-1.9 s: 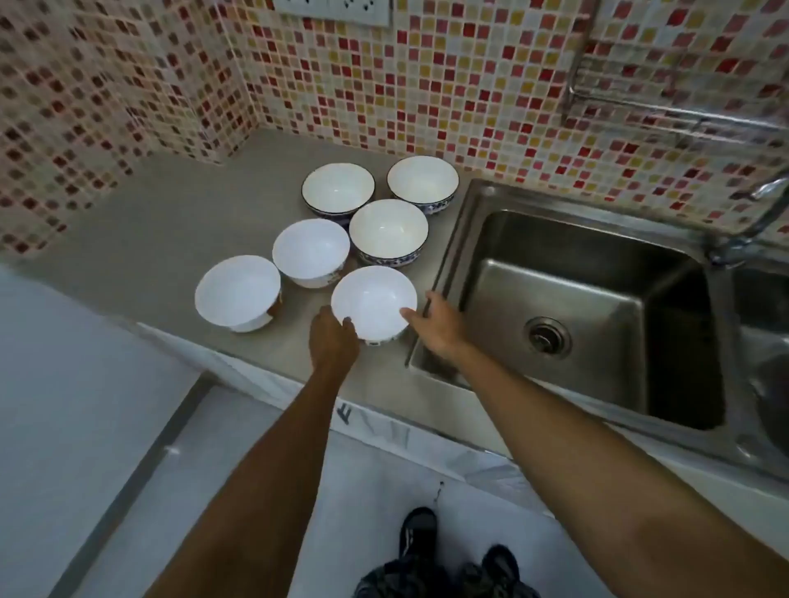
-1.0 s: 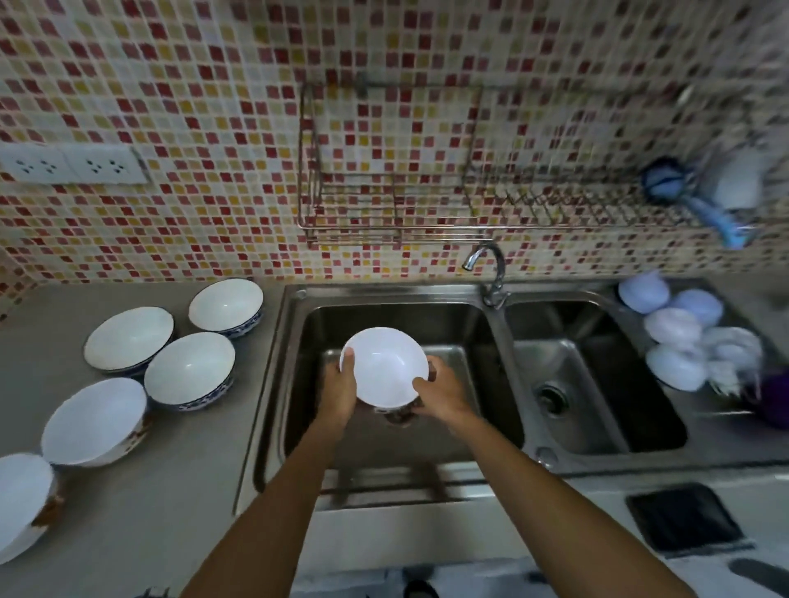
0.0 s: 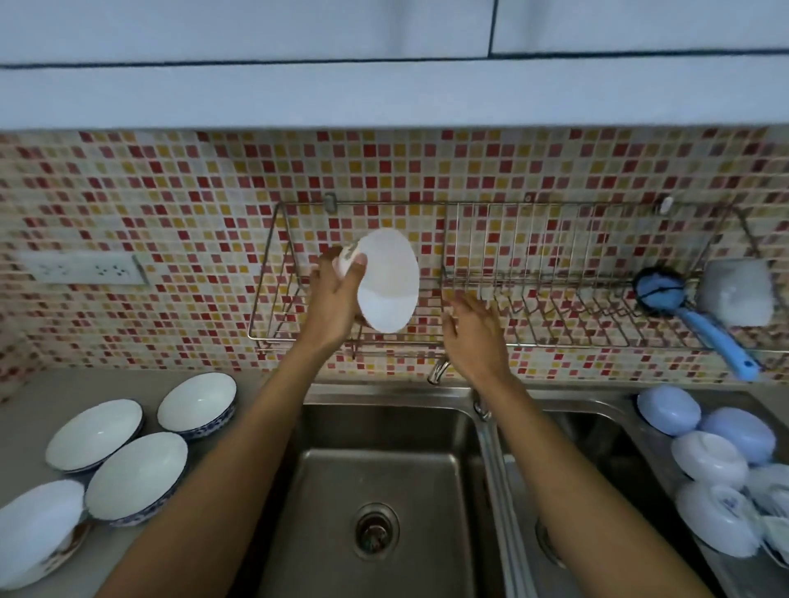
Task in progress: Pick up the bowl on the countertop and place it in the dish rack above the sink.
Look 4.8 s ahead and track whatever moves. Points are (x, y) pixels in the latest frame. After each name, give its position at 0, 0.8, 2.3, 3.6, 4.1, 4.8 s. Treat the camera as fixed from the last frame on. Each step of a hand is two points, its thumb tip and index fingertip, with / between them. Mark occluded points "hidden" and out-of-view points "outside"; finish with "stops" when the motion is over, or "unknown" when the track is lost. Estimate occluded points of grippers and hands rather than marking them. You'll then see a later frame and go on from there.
white bowl with cartoon print: (382, 280) (411, 300) hidden (410, 301) stops
white bowl with cartoon print: outside outside outside (187, 461) (283, 351) (335, 303)
left hand: (360, 257)/(344, 244) (426, 333)/(423, 280) outside (101, 436)/(144, 443) (209, 335)/(226, 321) (352, 329)/(339, 275)
right hand: (443, 317)/(444, 300) (447, 324)/(463, 309) (27, 566)/(53, 560) (200, 483)/(198, 479) (348, 340)/(350, 326) (380, 331)/(404, 311)

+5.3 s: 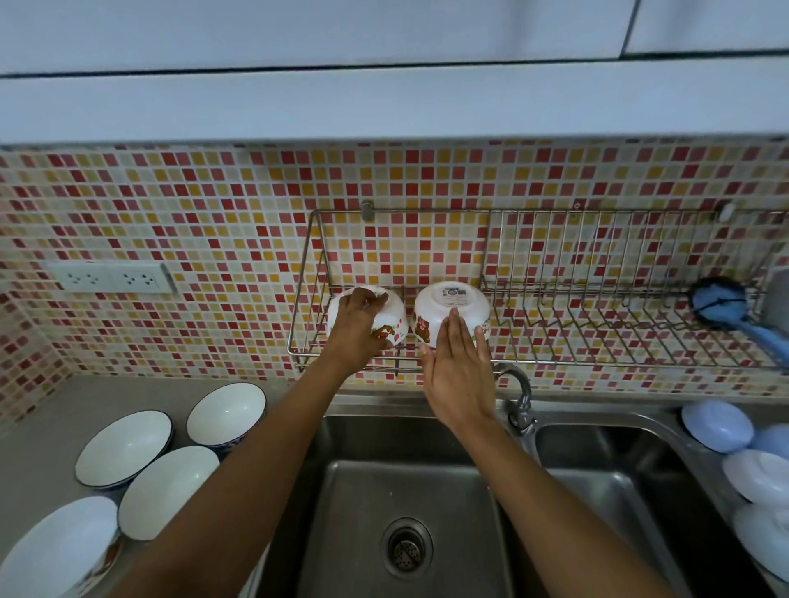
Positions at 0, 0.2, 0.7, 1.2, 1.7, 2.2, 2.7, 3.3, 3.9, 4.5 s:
white bowl with bear print: (59, 549) (59, 549) (59, 549) (59, 549) (71, 549) (68, 552) (106, 508) (282, 403) (427, 291) (448, 298)
left hand: (388, 342)/(381, 294) (381, 336)/(377, 296) (373, 333)/(372, 309) (334, 396)/(317, 350) (8, 572)/outside outside/(6, 583) outside/(63, 484) (210, 381)/(240, 377) (436, 319)/(406, 263) (455, 332)/(458, 275)
right hand: (428, 347)/(450, 326) (428, 347)/(450, 328) (428, 357)/(446, 335) (377, 392)/(405, 354) (72, 580)/outside (65, 578)/(68, 587) (123, 526)/(117, 532) (378, 372)/(359, 375) (469, 343)/(502, 322) (471, 347)/(501, 333)

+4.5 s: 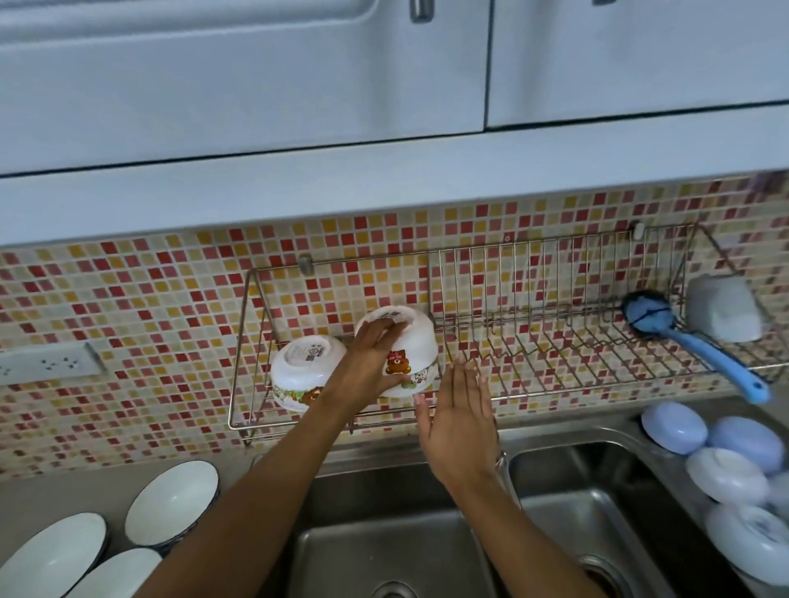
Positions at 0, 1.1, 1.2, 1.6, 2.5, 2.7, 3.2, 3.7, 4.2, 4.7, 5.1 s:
blue floral bowl: (113, 577) (113, 577) (113, 577) outside (145, 539) (172, 484) (253, 393) (300, 348) (314, 338) (312, 366) (312, 366)
left hand: (407, 378)/(402, 320) (115, 514)/(107, 495) (73, 552)/(65, 538) outside (38, 546)/(78, 527) (58, 496)/(115, 476) (163, 392)/(189, 383) (293, 342)/(267, 306) (329, 379)/(313, 314) (321, 406)/(315, 344) (319, 398)/(321, 349)
right hand: (422, 394)/(452, 373) (290, 497)/(313, 449) (212, 548)/(237, 497) outside/(169, 562) (173, 569)/(187, 537) (192, 489)/(215, 476) (353, 418)/(364, 395) (369, 425)/(376, 397) stops

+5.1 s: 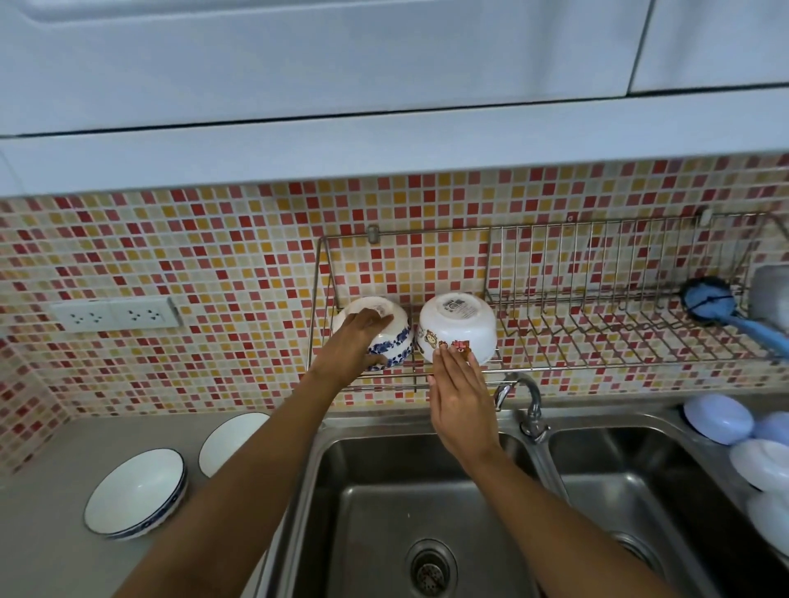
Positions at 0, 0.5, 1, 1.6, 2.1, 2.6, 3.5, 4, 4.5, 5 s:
blue floral bowl: (231, 444) (231, 444) (231, 444) (231, 444) (248, 459) (271, 483) (431, 308) (467, 259) (461, 314) (461, 322)
left hand: (386, 358)/(388, 314) (376, 346)/(364, 314) (264, 450)/(251, 419) (221, 439)/(209, 416) (221, 460)/(207, 435) (226, 453)/(253, 459) (384, 269)/(389, 273) (488, 271)/(460, 230) (479, 352)/(481, 302) (482, 356)/(481, 305)
right hand: (433, 382)/(438, 358) (425, 358)/(451, 333) (290, 484)/(308, 445) (252, 452)/(289, 431) (271, 476)/(288, 469) (314, 493)/(319, 482) (502, 350)/(524, 330) (502, 357)/(523, 338) stops

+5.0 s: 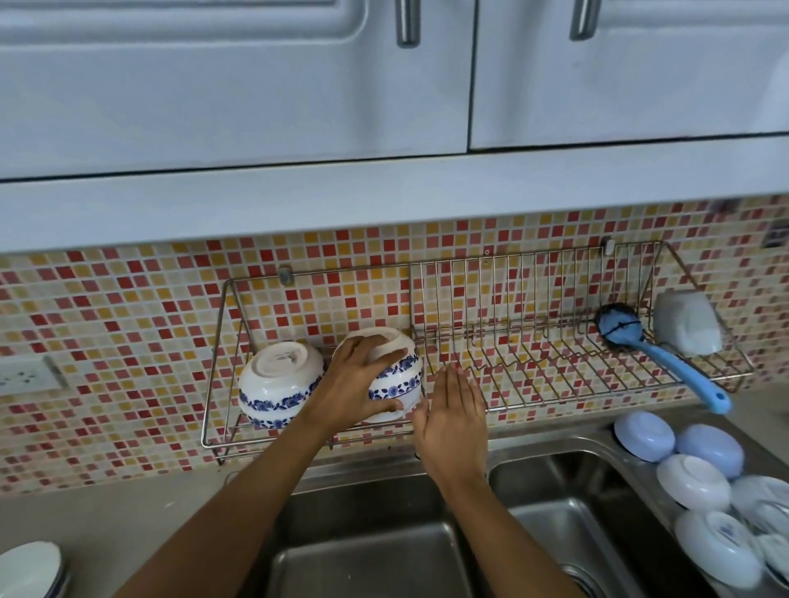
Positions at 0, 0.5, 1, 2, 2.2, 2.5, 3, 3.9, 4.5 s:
dark-rimmed blue patterned bowl: (30, 571) (30, 571) (30, 571) (30, 571) outside outside outside (240, 453) (276, 318)
left hand: (401, 403)/(399, 347) (396, 407)/(399, 354) (364, 403)/(350, 361) outside outside outside outside (123, 446)/(181, 433) (259, 296)/(238, 267)
right hand: (425, 402)/(446, 380) (425, 401)/(446, 382) (418, 402)/(445, 371) outside/(67, 566) outside/(63, 571) outside/(59, 589) outside/(110, 594) (323, 439)/(334, 418) (351, 434)/(353, 425)

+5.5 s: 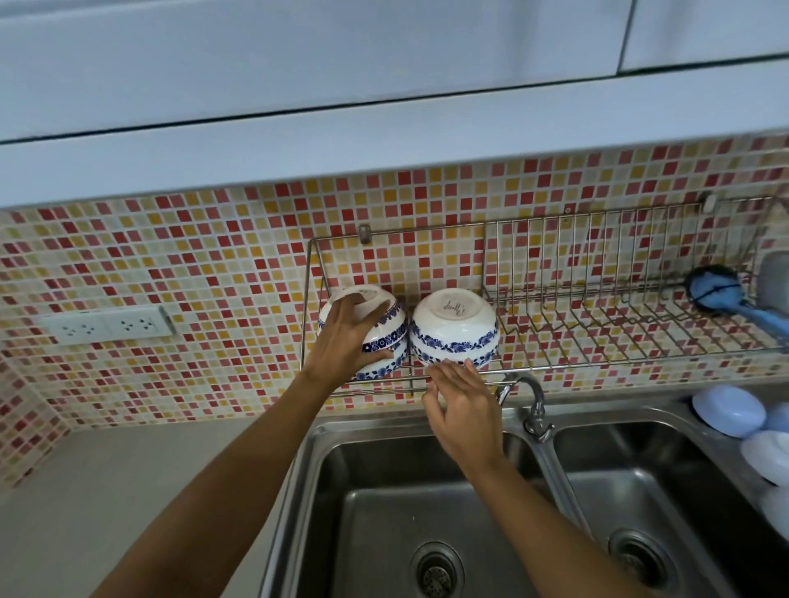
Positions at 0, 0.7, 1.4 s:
left hand: (388, 359)/(383, 305) (389, 358)/(376, 308) (370, 347)/(336, 306)
right hand: (434, 384)/(431, 369) (433, 375)/(434, 356) (441, 361)/(451, 329)

